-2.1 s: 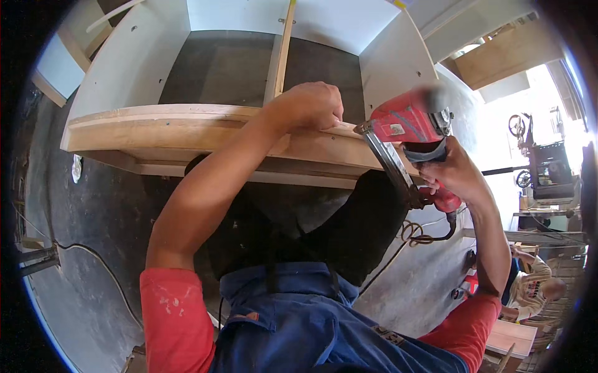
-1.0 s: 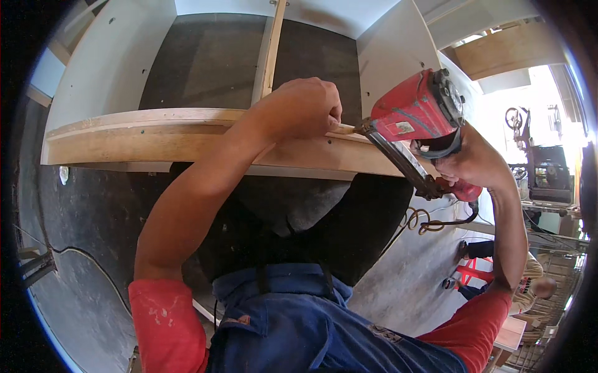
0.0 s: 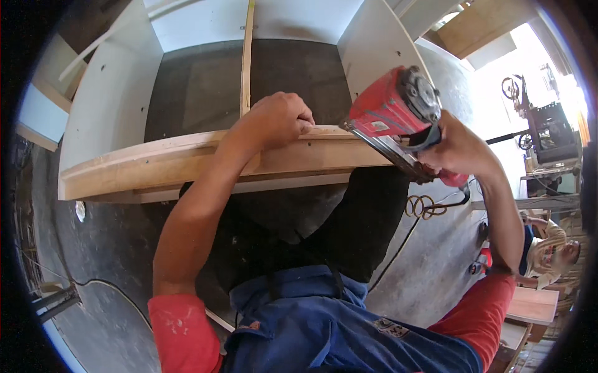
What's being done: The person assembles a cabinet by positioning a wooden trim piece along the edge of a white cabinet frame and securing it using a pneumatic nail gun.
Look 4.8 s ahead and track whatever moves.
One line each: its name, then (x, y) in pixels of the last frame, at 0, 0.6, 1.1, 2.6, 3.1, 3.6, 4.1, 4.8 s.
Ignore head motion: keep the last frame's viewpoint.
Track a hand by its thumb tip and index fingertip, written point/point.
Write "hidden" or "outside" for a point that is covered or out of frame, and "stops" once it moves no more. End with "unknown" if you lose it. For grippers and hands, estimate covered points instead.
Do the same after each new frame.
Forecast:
red pneumatic nail gun: (397, 119) (462, 228) (439, 228) (456, 177) (441, 139) (433, 128) (435, 126) (458, 190)
thin wooden trim strip: (221, 139) (269, 135) (277, 137) (311, 131) (258, 134) (263, 136) stops
left hand: (304, 125)/(305, 124) (365, 135)/(359, 127) (379, 131)/(370, 126) (372, 130)/(365, 124) (368, 130)/(363, 125) stops
right hand: (417, 157)/(415, 136) (450, 241)/(452, 237) (431, 240)/(432, 235) (452, 204)/(455, 189) (450, 169)/(446, 165) (445, 159)/(444, 153) (447, 156)/(447, 156) (449, 210)/(455, 200)

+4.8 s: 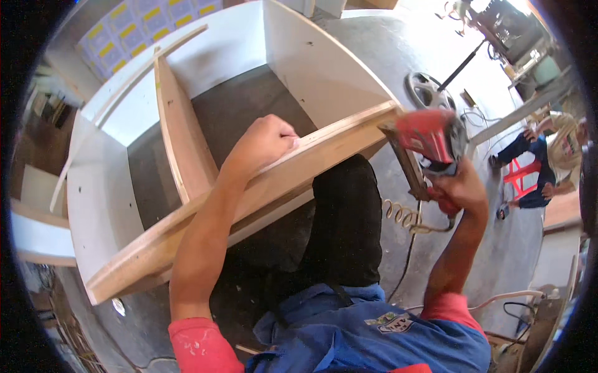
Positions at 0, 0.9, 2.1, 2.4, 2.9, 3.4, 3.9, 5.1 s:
red pneumatic nail gun: (426, 147) (383, 224) (379, 225) (378, 223) (378, 223) (380, 224) (397, 224) (392, 92)
thin wooden trim strip: (210, 195) (316, 138) (235, 179) (227, 184) (270, 158) (274, 163) (243, 180) (234, 188)
left hand: (296, 144)/(295, 140) (362, 117)/(348, 114) (380, 108)/(370, 106) (380, 110)/(367, 105) (346, 120)/(329, 123) (332, 126)/(326, 124) (342, 120)/(343, 118) (342, 125)/(344, 121)
right hand: (425, 175)/(428, 160) (382, 240)/(386, 237) (377, 241)/(385, 235) (379, 239)/(385, 235) (381, 238)/(384, 233) (380, 238)/(384, 234) (396, 232)/(396, 231) (411, 114)/(416, 113)

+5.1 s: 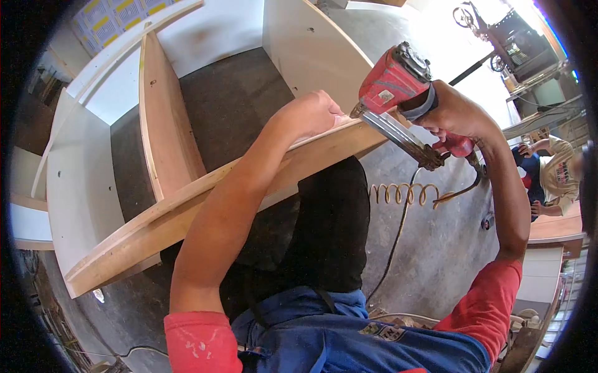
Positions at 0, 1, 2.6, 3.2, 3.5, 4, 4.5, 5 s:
red pneumatic nail gun: (397, 93) (394, 91) (449, 150) (448, 149) (445, 152) (446, 157) (445, 152) (448, 144)
thin wooden trim strip: (213, 180) (214, 179) (222, 170) (240, 159) (252, 150) (251, 149) (225, 165) (248, 155)
left hand: (336, 121)/(338, 116) (337, 118)/(335, 117) (377, 104)/(367, 102) (382, 106)/(372, 101) (379, 106)/(368, 101) (381, 104)/(369, 98) (380, 103)/(370, 99) (384, 109)/(371, 104)
right hand: (415, 121)/(420, 120) (417, 118)/(412, 107) (449, 178)/(450, 167) (446, 170)/(448, 162) (442, 180)/(444, 167) (440, 181)/(445, 166) (443, 174)/(446, 164) (448, 165)/(451, 157)

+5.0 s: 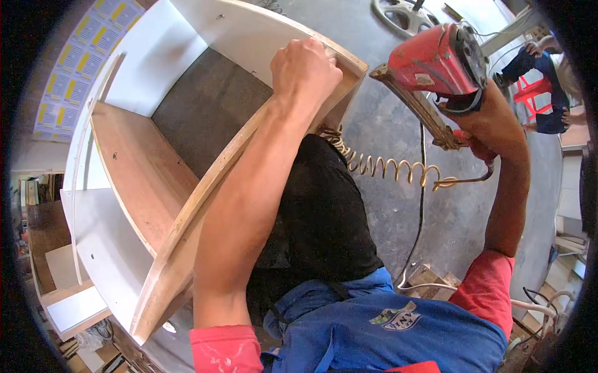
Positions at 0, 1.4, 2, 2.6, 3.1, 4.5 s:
red pneumatic nail gun: (434, 76) (365, 28) (359, 27) (436, 49) (402, 178) (442, 39)
thin wooden trim strip: (199, 193) (213, 180) (210, 185) (207, 191) (193, 205) (193, 205)
left hand: (334, 61)/(316, 62) (334, 65)/(318, 61) (327, 65)/(308, 53) (339, 60)/(307, 36) (191, 132)/(187, 124) (216, 208)/(195, 187)
right hand: (442, 107)/(445, 93) (402, 47)/(398, 43) (395, 51)/(391, 41) (439, 74)/(436, 65) (404, 188)/(409, 185) (451, 61)/(451, 43)

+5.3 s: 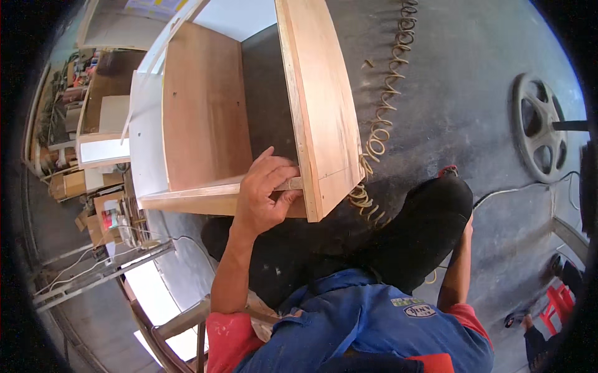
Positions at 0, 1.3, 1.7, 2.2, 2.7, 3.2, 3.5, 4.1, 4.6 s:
red pneumatic nail gun: hidden (433, 196) (401, 179) (393, 180) (395, 183) (393, 186) (395, 186) (395, 186) (426, 166)
left hand: (298, 190)/(296, 174) (306, 182)/(301, 167) (304, 184)/(296, 169) (306, 185)/(298, 172) (305, 187)/(295, 175) (306, 185)/(294, 166) (292, 178)/(270, 135) (283, 171)/(261, 130) (297, 173)/(268, 123)
right hand: (457, 198)/(458, 195) (423, 220)/(427, 202) (399, 211)/(389, 192) (388, 213)/(380, 196) (389, 217)/(384, 202) (387, 221)/(381, 204) (388, 221)/(382, 203) (386, 220)/(381, 203) (409, 197)/(403, 177)

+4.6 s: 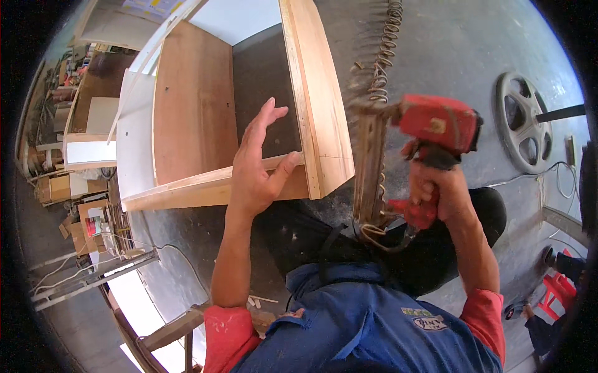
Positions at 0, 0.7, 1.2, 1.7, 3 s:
red pneumatic nail gun: (425, 145) (487, 109) (489, 102) (489, 96) (526, 125)
left hand: (297, 152)/(269, 101) (308, 134)/(285, 102) (228, 185)/(231, 183) (283, 201)/(276, 190) (189, 201)/(179, 199)
right hand: (411, 175)/(403, 158) (463, 121)/(468, 100) (467, 117)/(471, 97) (471, 104)/(474, 84) (504, 130)/(502, 160)

